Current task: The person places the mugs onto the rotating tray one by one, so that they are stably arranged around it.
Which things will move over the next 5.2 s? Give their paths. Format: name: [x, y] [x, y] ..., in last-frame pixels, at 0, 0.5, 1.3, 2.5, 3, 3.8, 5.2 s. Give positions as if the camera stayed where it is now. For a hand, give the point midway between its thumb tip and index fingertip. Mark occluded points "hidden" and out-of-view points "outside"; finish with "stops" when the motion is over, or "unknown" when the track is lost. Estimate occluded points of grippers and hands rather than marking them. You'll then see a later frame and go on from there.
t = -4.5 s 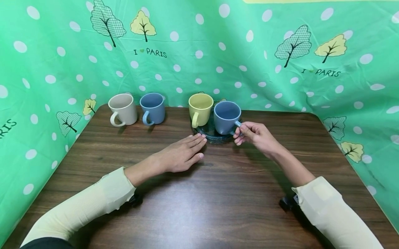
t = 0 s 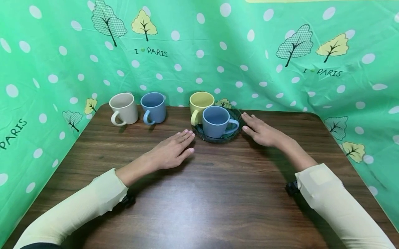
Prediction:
blue mug: [216, 122] [216, 122] [213, 121] [211, 120] hidden hidden [205, 117]
yellow mug: [201, 106] [201, 106] [202, 104] [202, 102] hidden hidden [208, 98]
left hand: [199, 143] [191, 139] [183, 134] [172, 131] [167, 131] [158, 125] [149, 117]

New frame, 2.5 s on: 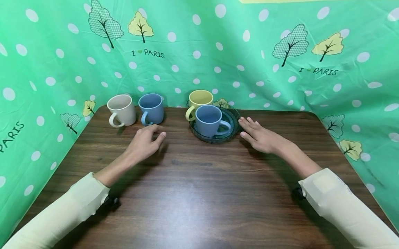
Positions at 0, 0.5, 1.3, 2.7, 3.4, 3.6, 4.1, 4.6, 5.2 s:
blue mug: [208, 120] hidden hidden [203, 118] [202, 117] [202, 116] stops
yellow mug: [199, 102] hidden hidden [205, 98] [206, 97] [207, 97] [208, 97] stops
left hand: [170, 132] [165, 132] [156, 126] [147, 118] [152, 116] stops

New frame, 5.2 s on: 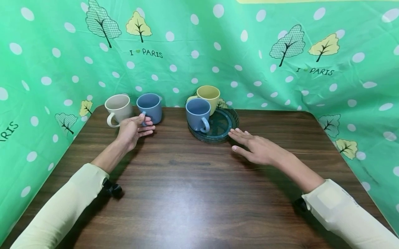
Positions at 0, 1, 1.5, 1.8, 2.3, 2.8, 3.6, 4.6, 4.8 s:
yellow mug: [209, 98] [213, 99] [214, 100] [216, 100] stops
right hand: [237, 141] [232, 144] [227, 145] unknown

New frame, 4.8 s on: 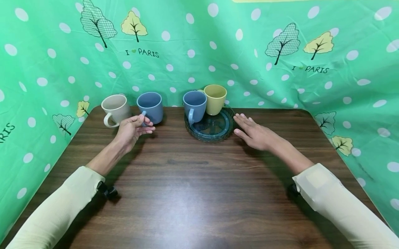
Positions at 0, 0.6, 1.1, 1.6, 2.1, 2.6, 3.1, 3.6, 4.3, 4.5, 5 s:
yellow mug: [215, 100] [215, 100] [215, 100] [215, 100] [215, 100] [217, 100] [219, 101] [221, 102] [222, 103] stops

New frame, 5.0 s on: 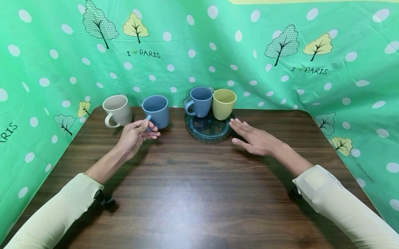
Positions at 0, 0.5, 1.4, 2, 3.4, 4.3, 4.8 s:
blue mug: [156, 112] [162, 112] [174, 109] [183, 109] [198, 113] stops
left hand: [156, 123] [162, 124] [175, 122] [184, 121] [204, 125] [211, 126] [213, 126]

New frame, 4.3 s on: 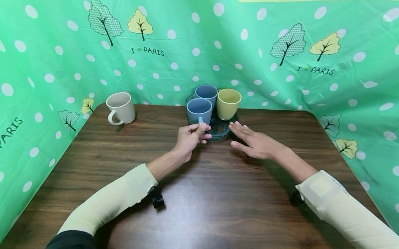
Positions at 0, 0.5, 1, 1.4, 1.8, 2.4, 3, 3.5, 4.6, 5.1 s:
left hand: [214, 125] [215, 125] [214, 125] [213, 126] [209, 125] [198, 124] [180, 122] [163, 120] [137, 117] [126, 117]

